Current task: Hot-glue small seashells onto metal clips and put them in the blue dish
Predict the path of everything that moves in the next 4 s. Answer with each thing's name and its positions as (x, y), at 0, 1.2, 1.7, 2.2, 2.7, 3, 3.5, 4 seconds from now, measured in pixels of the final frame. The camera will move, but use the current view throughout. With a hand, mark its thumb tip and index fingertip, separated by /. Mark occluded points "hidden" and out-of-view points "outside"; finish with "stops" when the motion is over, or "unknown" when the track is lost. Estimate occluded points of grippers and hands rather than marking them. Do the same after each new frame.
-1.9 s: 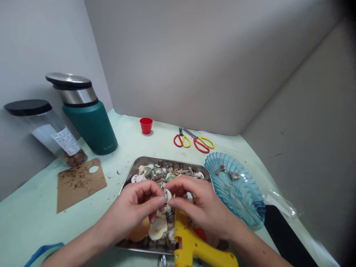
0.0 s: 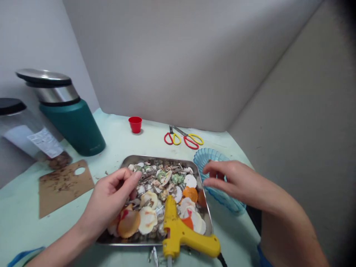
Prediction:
yellow hot glue gun: (178, 231) (213, 175) (201, 184) (208, 175) (206, 184) (195, 175) (193, 174) (187, 183)
small metal clip: hidden hidden (156, 184) (160, 187) (156, 186) (165, 193) (166, 196) (159, 190)
left hand: (141, 175)/(129, 194) (145, 181)/(143, 187) (166, 187)/(164, 181) (161, 182)/(161, 190) (159, 183)/(154, 194) (165, 192)/(159, 211) (167, 199)/(162, 196) (160, 190)/(157, 191)
right hand: (204, 180)/(205, 180) (215, 198)/(206, 193) (203, 194)/(185, 198) (201, 186)/(192, 186) (191, 196)/(186, 188) (174, 191)/(175, 176) (169, 188)/(177, 174) (163, 195)/(168, 182)

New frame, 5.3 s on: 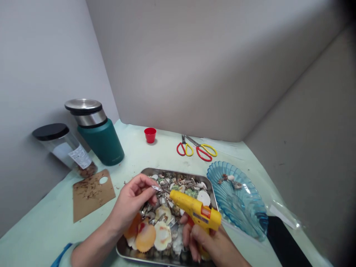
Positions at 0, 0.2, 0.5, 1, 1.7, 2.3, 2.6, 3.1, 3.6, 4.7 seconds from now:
left hand: (157, 186)/(154, 189) (158, 187)/(153, 189) (157, 187)/(152, 189) (159, 191)/(154, 191) (158, 190)/(153, 191) (160, 192)/(156, 192) (158, 189)/(153, 190) (160, 193)/(156, 193) (157, 188)/(152, 189) (160, 194)/(157, 194)
right hand: (191, 225)/(181, 224) (190, 226)/(180, 224) (188, 227)/(180, 225) (185, 232)/(178, 226) (185, 229)/(180, 224) (184, 232)/(179, 225) (183, 231)/(179, 225) (182, 234)/(178, 227) (186, 229)/(180, 224) (184, 233)/(179, 225)

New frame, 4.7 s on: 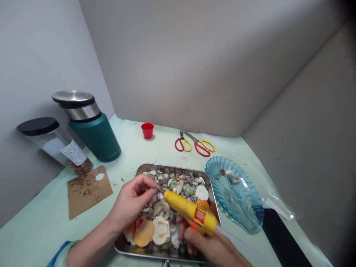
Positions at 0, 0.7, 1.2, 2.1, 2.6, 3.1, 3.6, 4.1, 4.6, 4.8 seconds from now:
yellow hot glue gun: (193, 213) (192, 213) (194, 210) (186, 217) (174, 233) (171, 235) stops
small metal clip: (159, 188) (158, 189) (156, 184) (155, 184) (153, 183) (152, 186) (153, 185) (154, 187) (158, 189) (158, 193)
green spiral seashell: (189, 190) (189, 190) (189, 190) (189, 190) (189, 190) (181, 186) (175, 183) (175, 187) (167, 190) (165, 195)
left hand: (158, 190)/(154, 190) (159, 191)/(156, 191) (156, 184)/(152, 186) (155, 184)/(150, 185) (152, 182)/(147, 182) (154, 186)/(147, 184) (155, 186)/(149, 184) (154, 185)/(152, 184) (157, 187)/(155, 185) (158, 188)/(159, 186)
right hand: (183, 229)/(177, 220) (180, 233)/(176, 224) (183, 225)/(178, 218) (176, 234)/(181, 234) (181, 248)/(179, 225) (170, 189)/(178, 184) (178, 186)/(175, 184) (180, 185)/(172, 180) (175, 197)/(167, 194) (174, 200)/(163, 196)

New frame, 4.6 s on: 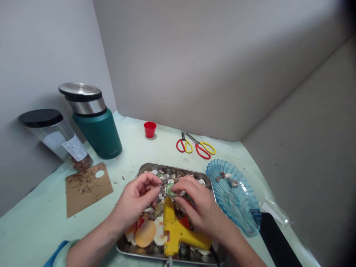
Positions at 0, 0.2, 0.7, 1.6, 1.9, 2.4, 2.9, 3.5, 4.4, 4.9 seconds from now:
small metal clip: (162, 189) (163, 193) (164, 197) (160, 186) (160, 188) (162, 190) (164, 192) (166, 192) (171, 200) (172, 202)
green spiral seashell: (171, 191) (170, 195) (173, 195) (171, 195) (167, 196) (166, 197) (167, 199) (170, 197) (173, 208) (173, 211)
left hand: (162, 187)/(160, 185) (164, 188)/(164, 186) (165, 194)/(165, 187) (159, 186)/(157, 185) (157, 189)/(156, 192) (156, 193)/(157, 197) (154, 196)/(160, 201) (158, 193)/(164, 194) (167, 202)/(171, 208) (167, 204)/(173, 210)
right hand: (180, 198)/(173, 195) (179, 201)/(170, 197) (179, 200)/(173, 191) (175, 190)/(174, 196) (174, 193)/(171, 197) (173, 196)/(171, 200) (170, 202)/(172, 202) (179, 203)/(175, 195) (182, 210)/(176, 207) (181, 212)/(175, 209)

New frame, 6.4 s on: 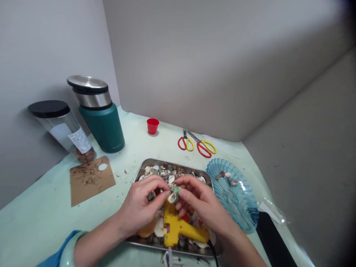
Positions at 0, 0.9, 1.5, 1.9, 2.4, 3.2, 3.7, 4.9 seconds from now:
left hand: (166, 191)/(168, 196) (166, 192)/(167, 198) (166, 187)/(166, 193) (167, 189)/(166, 195) (166, 191)/(165, 197) (166, 191)/(166, 198) (166, 191)/(165, 198) (166, 186)/(171, 182)
right hand: (179, 190)/(176, 185) (175, 190)/(172, 190) (179, 195)/(177, 184) (181, 196)/(176, 189) (179, 198)/(173, 191) (179, 198)/(172, 192) (179, 198)/(171, 192) (178, 193)/(178, 186)

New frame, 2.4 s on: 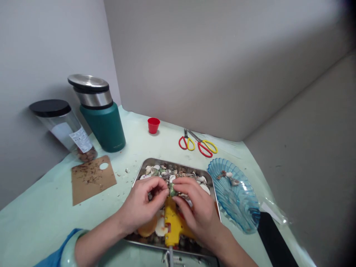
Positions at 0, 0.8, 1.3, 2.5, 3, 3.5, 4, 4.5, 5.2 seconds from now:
left hand: (166, 190)/(166, 196) (167, 190)/(167, 197) (166, 191)/(166, 198) (167, 185)/(172, 181) (168, 189)/(170, 194) (171, 190)/(166, 189) (167, 191)/(169, 192) (170, 191)/(169, 196) (172, 189)/(168, 191)
right hand: (180, 197)/(174, 190) (180, 198)/(173, 192) (180, 197)/(171, 191) (179, 193)/(178, 185) (180, 189)/(177, 189) (177, 198)/(175, 187) (181, 184)/(177, 187) (179, 186)/(180, 203) (175, 202)/(173, 190)

